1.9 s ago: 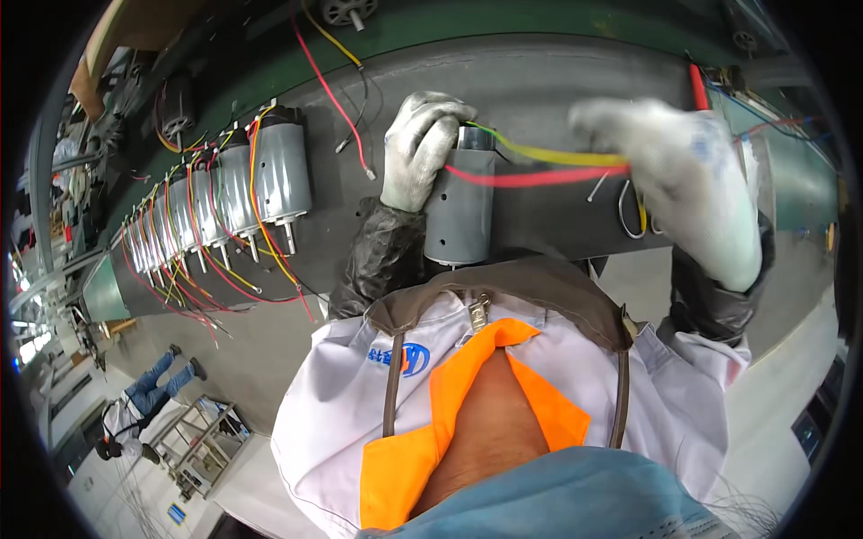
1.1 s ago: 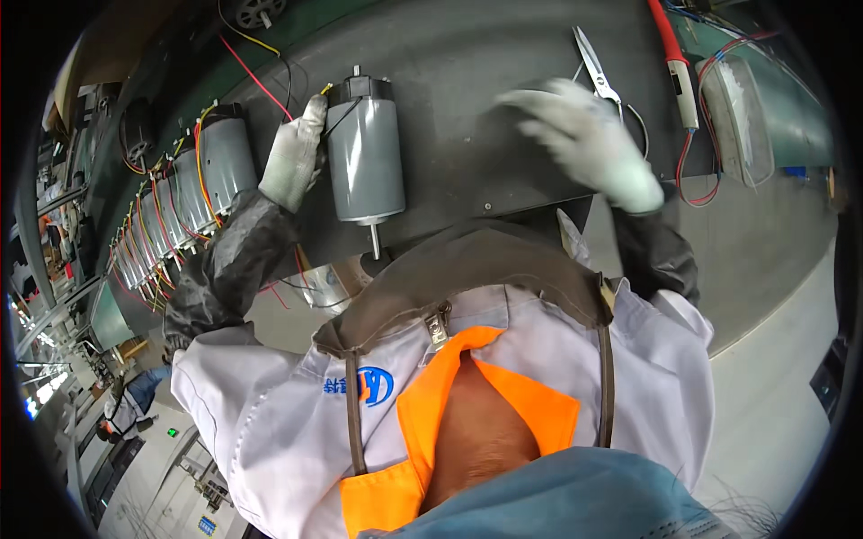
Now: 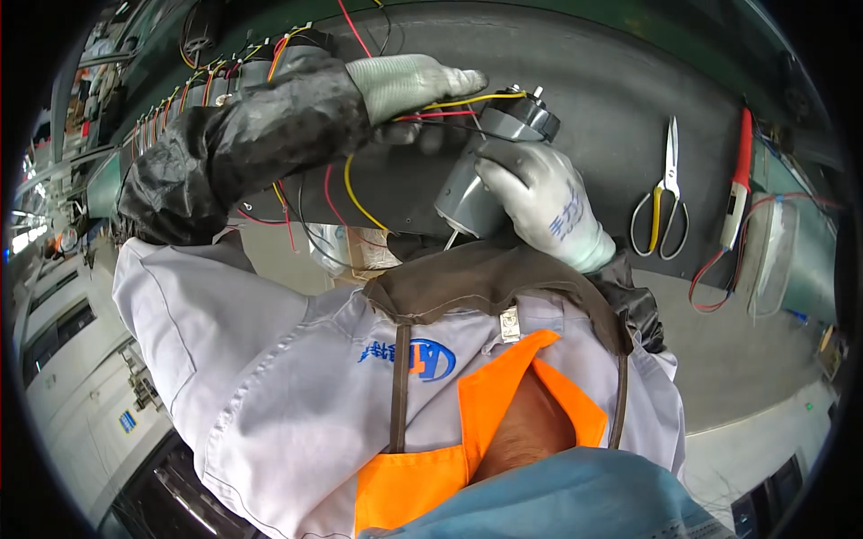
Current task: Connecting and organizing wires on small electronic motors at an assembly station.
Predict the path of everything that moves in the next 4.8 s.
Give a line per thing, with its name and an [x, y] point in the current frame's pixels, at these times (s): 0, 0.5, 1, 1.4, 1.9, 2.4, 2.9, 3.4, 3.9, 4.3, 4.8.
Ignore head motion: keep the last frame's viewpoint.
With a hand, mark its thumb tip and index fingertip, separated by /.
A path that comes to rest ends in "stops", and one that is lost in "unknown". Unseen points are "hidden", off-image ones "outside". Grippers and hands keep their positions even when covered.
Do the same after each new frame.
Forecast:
grey cylindrical motor with wires: [488, 168] [477, 191] [488, 196] [498, 198] [504, 206] [523, 197] [525, 203] [492, 234] [508, 201] stops
scissors with yellow-wrapped handle: [669, 185] [669, 185] [669, 185] [669, 185] [669, 185] [669, 185] [669, 185] [669, 185] [654, 239] [633, 214] [656, 200]
white zip tie: [477, 125] [505, 67] [541, 88] [566, 90] [573, 111] [595, 125] [618, 114] [624, 169] [652, 109] [581, 105] hidden
left hand: [490, 82]/[455, 131] [491, 97]/[489, 102] [515, 119]/[511, 112] [533, 120]/[536, 114] [546, 131]/[550, 122] [536, 139]/[544, 122] [553, 167]/[547, 149] [531, 196]/[552, 180] [598, 150]/[601, 138] [588, 66]/[602, 88] [368, 195]/[458, 199]
right hand: [501, 184]/[484, 168] [530, 152]/[511, 120] [556, 106]/[556, 71] [574, 118]/[567, 78] [577, 125]/[562, 88] [605, 139]/[597, 131] [624, 93]/[605, 90] [579, 88]/[560, 91] [634, 283]/[664, 246] [625, 252]/[636, 203] [640, 229]/[656, 202]

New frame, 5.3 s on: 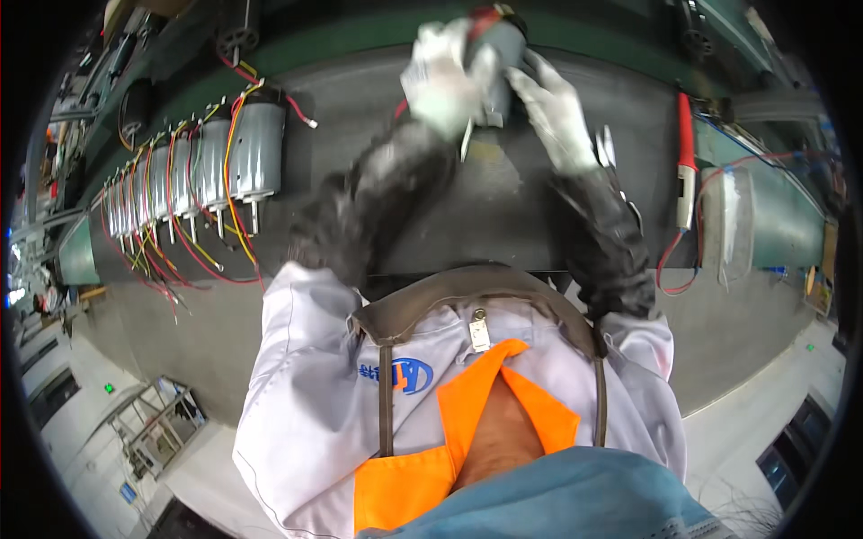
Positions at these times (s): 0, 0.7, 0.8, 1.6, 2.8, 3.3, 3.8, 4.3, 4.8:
grey cylindrical motor with wires: [495, 61] outside outside outside outside outside outside outside outside
grey cylindrical motor with wires: [694, 27] [694, 27] [694, 27] [694, 27] [694, 27] [694, 27] [694, 27] outside [581, 13]
red and white test probe: [686, 162] [686, 162] [686, 162] [686, 162] [532, 76] [592, 94] [683, 147] stops
blue test lead with black clip: [739, 141] [734, 105] [645, 152] [648, 233] [649, 178] [636, 171] [697, 196] [721, 127] [721, 127]
left hand: [482, 58]/[461, 32] [472, 165]/[491, 175] [483, 156]/[502, 172] [503, 117]/[519, 131] [477, 130]/[496, 127] [475, 124]/[499, 129] [384, 113]/[398, 132] [422, 13]/outside outside
right hand: [509, 79]/[502, 72] [641, 117]/[629, 111] [555, 158]/[542, 158] [533, 185]/[542, 122] [589, 116]/[586, 85] [623, 141]/[628, 116] [619, 183]/[598, 157] [639, 26]/[661, 10] [571, 62]/[605, 30]

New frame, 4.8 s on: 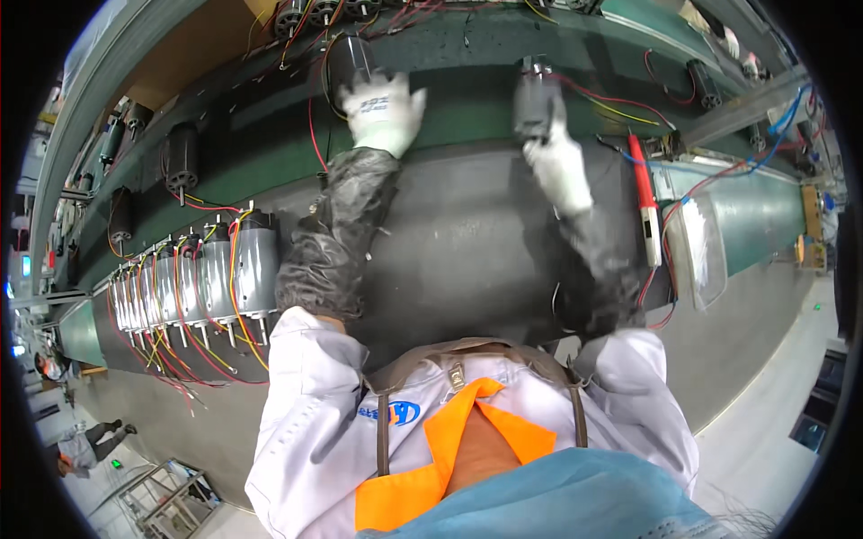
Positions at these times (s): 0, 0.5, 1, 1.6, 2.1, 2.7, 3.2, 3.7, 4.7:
grey cylindrical motor with wires: [351, 65] [353, 87] stops
grey cylindrical motor with wires: [535, 98] [451, 297] [442, 279] [456, 305] [456, 305] [449, 305] [434, 313] [436, 314] [456, 317]
white zip tie: hidden hidden hidden hidden hidden hidden [463, 300] [442, 275] [491, 251]
left hand: [417, 94]/[401, 66] [435, 225]/[426, 198] [442, 204]/[419, 224] [458, 247]/[449, 239] [453, 257]/[437, 251] [458, 246]/[425, 275] [442, 251]/[417, 283] [442, 247]/[418, 286] [472, 258]/[474, 250]
right hand: [533, 144]/[562, 102] [505, 226]/[484, 195] [348, 405]/[341, 381] [709, 223]/[713, 226] [712, 229]/[710, 227] [499, 272]/[489, 256] [490, 277]/[470, 268] [458, 317]/[444, 303] [506, 257]/[505, 217]

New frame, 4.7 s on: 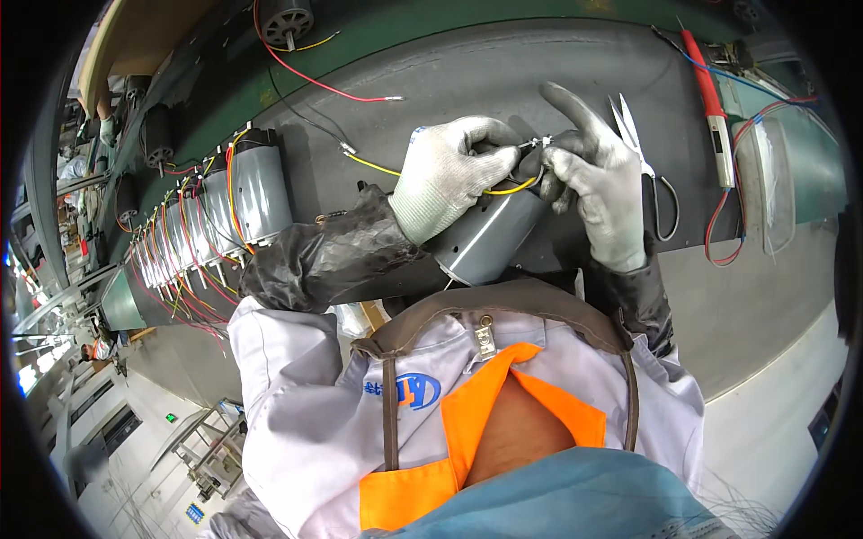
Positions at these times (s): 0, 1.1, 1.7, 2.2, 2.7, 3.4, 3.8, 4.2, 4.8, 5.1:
grey cylindrical motor with wires: [494, 226] [521, 221] [512, 256] [504, 248] [506, 233] [506, 233] outside outside stops
scissors with yellow-wrapped handle: [642, 164] [642, 164] [642, 164] [640, 197] [611, 231] [644, 179] stops
blue test lead with black clip: [742, 81] [742, 81] [742, 81] [742, 81] [742, 81] [742, 81] [742, 81] [742, 81] [681, 213] [683, 194]
white zip tie: [535, 143] [558, 130] [591, 133] [625, 137] [558, 120] hidden hidden hidden hidden hidden
left hand: [512, 152]/[514, 143] [538, 169]/[533, 155] [521, 217]/[549, 193] [572, 188]/[573, 161] [542, 96]/[564, 102] [454, 250]/[464, 180] outside [414, 112]/[428, 108] [485, 90]/[513, 100] [486, 85]/[525, 90]
right hand: [556, 148]/[550, 102] [585, 105]/[574, 105] [585, 117]/[569, 107] [638, 254]/[656, 215] [609, 264]/[614, 204] [576, 234]/[578, 230] [510, 41]/[508, 33] [750, 119]/[742, 102] [555, 160]/[543, 109] [556, 143]/[552, 89]

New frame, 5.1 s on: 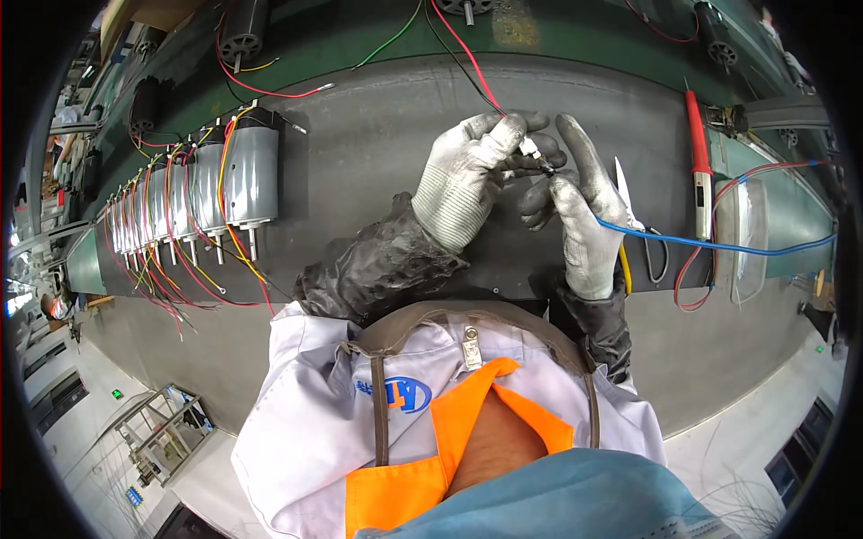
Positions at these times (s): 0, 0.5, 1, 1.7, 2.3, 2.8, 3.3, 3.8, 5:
grey cylindrical motor with wires: [715, 36] [715, 36] [715, 36] [715, 36] [715, 36] [715, 36] [715, 36] outside [504, 223]
red and white test probe: [700, 164] [700, 164] [700, 164] [604, 80] [602, 101] [678, 126] stops
blue test lead with black clip: [667, 239] [663, 238] [655, 226] [646, 184] [642, 179] [642, 212] [737, 155] stops
left hand: [508, 111]/[539, 123] [513, 129]/[543, 128] [510, 148]/[544, 151] [479, 133]/[515, 124] [471, 138]/[495, 140] [450, 116]/[448, 132] [548, 183]/[552, 151] [557, 164]/[564, 136] [455, 140]/[433, 131]
right hand: [562, 177]/[563, 127] [555, 177]/[562, 123] [552, 170]/[560, 120] [640, 121]/[639, 94] [635, 133]/[638, 109] [597, 226]/[569, 154] [654, 30]/[661, 19] [646, 27]/[654, 18] [552, 219]/[538, 180]

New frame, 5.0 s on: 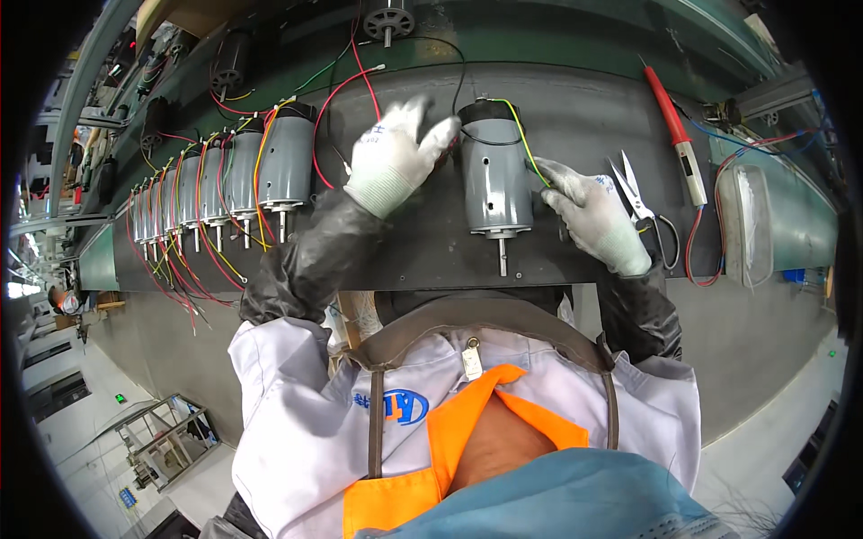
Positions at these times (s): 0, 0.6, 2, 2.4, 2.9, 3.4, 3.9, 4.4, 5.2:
grey cylindrical motor with wires: [495, 170] [537, 164] [454, 200] [447, 179] [461, 201] [476, 212] [497, 205] [504, 215] [512, 224]
white zip tie: hidden hidden [572, 209] [463, 180] [487, 138] [517, 152] [539, 167] [558, 148] [575, 177]
left hand: [458, 132]/[440, 129] [495, 106]/[466, 150] [448, 173]/[419, 183] [457, 140]/[430, 183] [477, 149]/[477, 154] [505, 159]/[508, 153] [506, 173]/[511, 157] [526, 188]/[525, 174] [527, 188]/[521, 164]
right hand: [548, 200]/[535, 168] [473, 222]/[463, 191] [661, 177]/[634, 159] [479, 206]/[467, 182] [510, 142]/[502, 117] [528, 148]/[515, 125] [564, 164]/[557, 160] [581, 128]/[568, 129] [634, 208]/[645, 175]

